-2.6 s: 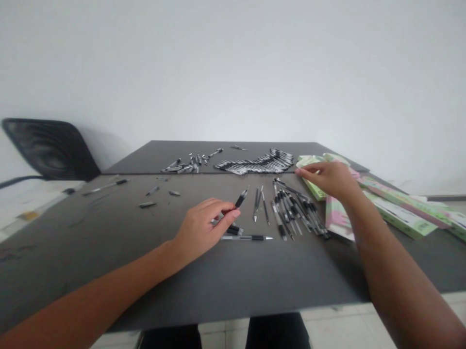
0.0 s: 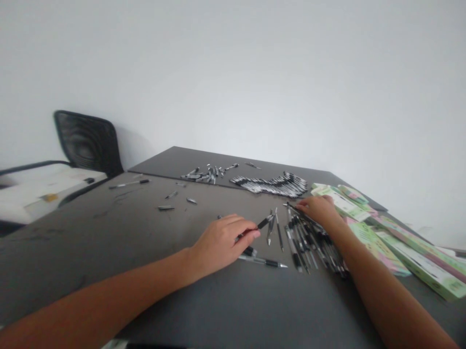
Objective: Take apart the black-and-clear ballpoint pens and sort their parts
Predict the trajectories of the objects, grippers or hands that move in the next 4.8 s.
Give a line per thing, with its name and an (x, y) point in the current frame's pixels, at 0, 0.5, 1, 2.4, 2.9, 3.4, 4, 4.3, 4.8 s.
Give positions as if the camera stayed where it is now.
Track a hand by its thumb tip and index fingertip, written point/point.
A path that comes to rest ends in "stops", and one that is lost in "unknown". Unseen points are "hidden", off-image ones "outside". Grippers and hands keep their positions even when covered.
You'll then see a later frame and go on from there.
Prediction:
silver cone pen tip: hidden (304, 189) (269, 203) (268, 205) (265, 207) (266, 202) (264, 205) stops
right hand: (297, 205)/(298, 208) (303, 188)/(301, 188) (272, 196)/(265, 193) (271, 198)/(263, 197) (266, 203)/(258, 202) (270, 200)/(255, 200) (263, 208)/(259, 208) (269, 203)/(253, 201) (268, 202)/(251, 202)

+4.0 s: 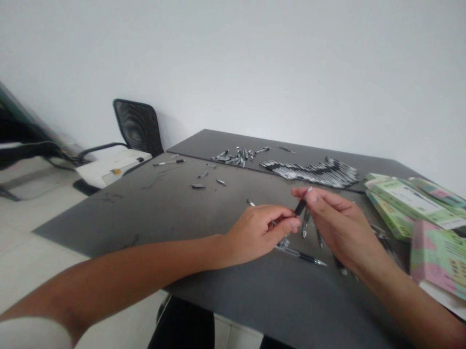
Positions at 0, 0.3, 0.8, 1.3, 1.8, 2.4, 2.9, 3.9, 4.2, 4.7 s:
black-and-clear ballpoint pen: (296, 213) (295, 209) (300, 211) (297, 211) (300, 213) (293, 206) (269, 197) (267, 202) stops
silver cone pen tip: (309, 192) (306, 187) (309, 191) (304, 191) (312, 190) (301, 184) (273, 170) (276, 180) (276, 182) (277, 185)
left hand: (300, 222)/(297, 230) (298, 218)/(297, 229) (298, 219)/(300, 231) (298, 221)/(299, 234) (298, 220)/(298, 236) (296, 214)/(295, 225) (274, 197)/(275, 198) (276, 195)/(268, 210) (274, 199)/(267, 212) (275, 201)/(268, 213)
right hand: (308, 195)/(301, 195) (319, 190)/(294, 186) (318, 189)/(293, 187) (323, 189)/(295, 186) (310, 195)/(299, 189) (349, 168)/(340, 160) (367, 194)/(368, 191) (370, 237)/(361, 233) (367, 239)/(359, 234) (371, 233)/(363, 228)

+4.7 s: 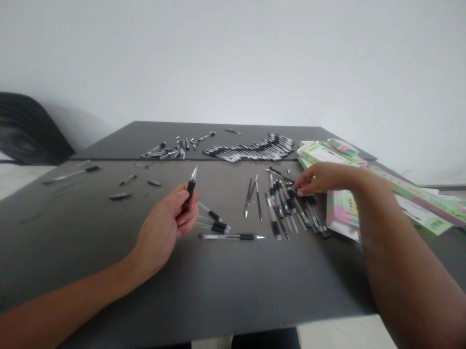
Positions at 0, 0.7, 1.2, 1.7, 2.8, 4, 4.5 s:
black-and-clear ballpoint pen: (188, 196) (196, 200) (201, 203) (203, 202) (206, 207) (210, 209) (214, 206)
silver cone pen tip: (194, 174) (204, 181) (209, 184) (212, 186) (215, 191) (221, 196) (225, 192)
left hand: (195, 193)/(190, 208) (206, 200)/(196, 215) (212, 204)/(201, 219) (210, 205)/(201, 221) (212, 209)/(203, 225) (210, 208)/(206, 227) (209, 207)/(209, 224)
right hand: (301, 193)/(296, 191) (307, 200)/(300, 194) (296, 201)/(295, 197) (274, 202)/(275, 196) (301, 204)/(302, 201) (294, 209)/(301, 207) (278, 173)/(288, 175)

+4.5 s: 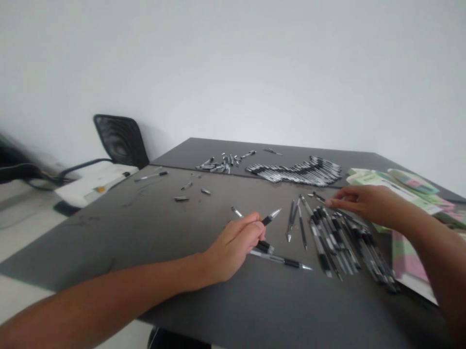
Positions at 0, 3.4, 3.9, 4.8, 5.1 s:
black-and-clear ballpoint pen: (264, 224) (273, 216) (265, 222) (269, 233) (268, 232)
clear pen cap with black clip: hidden (237, 144) (299, 186) (288, 199) (289, 200)
left hand: (259, 225)/(258, 240) (262, 224)/(264, 229) (264, 224)/(260, 244) (270, 240)/(265, 255) (270, 238)/(265, 255)
right hand: (326, 201)/(336, 205) (234, 141)/(240, 147) (303, 171)/(299, 182) (296, 187)/(286, 193) (298, 187)/(288, 194)

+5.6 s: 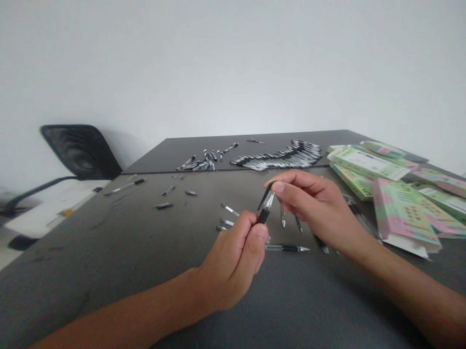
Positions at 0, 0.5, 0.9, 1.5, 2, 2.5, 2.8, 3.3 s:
black-and-clear ballpoint pen: (261, 220) (262, 220) (260, 219) (257, 217) (255, 217) (250, 205) (274, 189) (358, 120)
clear pen cap with black clip: (267, 196) (271, 192) (266, 200) (263, 200) (262, 201) (256, 184) (288, 156) (346, 111)
left hand: (264, 226)/(263, 245) (264, 227)/(263, 246) (264, 224)/(263, 241) (261, 220)/(259, 237) (261, 221)/(259, 236) (249, 208)/(258, 235) (251, 208)/(268, 226) (240, 215)/(256, 220)
right hand: (269, 184)/(264, 192) (276, 176)/(270, 186) (270, 188)/(267, 192) (271, 196)/(256, 195) (269, 197)/(254, 194) (250, 215)/(237, 208) (278, 179)/(266, 183) (352, 125)/(333, 143)

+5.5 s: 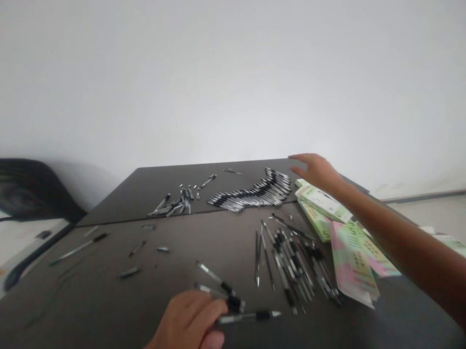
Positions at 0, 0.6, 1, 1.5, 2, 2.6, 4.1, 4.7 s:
small black pen end plug: hidden hidden (275, 214) (275, 214) (238, 286) (237, 301) (245, 279) (250, 269)
small clear pen part: (91, 232) (91, 232) (91, 232) (91, 232) (91, 232) (91, 232) (88, 232) (89, 217)
left hand: (216, 334)/(227, 314) (204, 304)/(217, 301) (209, 304)/(218, 306) (209, 281)/(210, 291) (226, 304)/(222, 293) (237, 308)/(242, 301) (108, 229)/(103, 221) (110, 217)/(103, 209)
right hand: (290, 167)/(289, 157) (292, 220)/(285, 215) (279, 214)/(278, 216) (278, 214)/(280, 217) (247, 293)/(245, 286) (251, 302)/(239, 303) (257, 281)/(248, 278) (257, 266)/(252, 262)

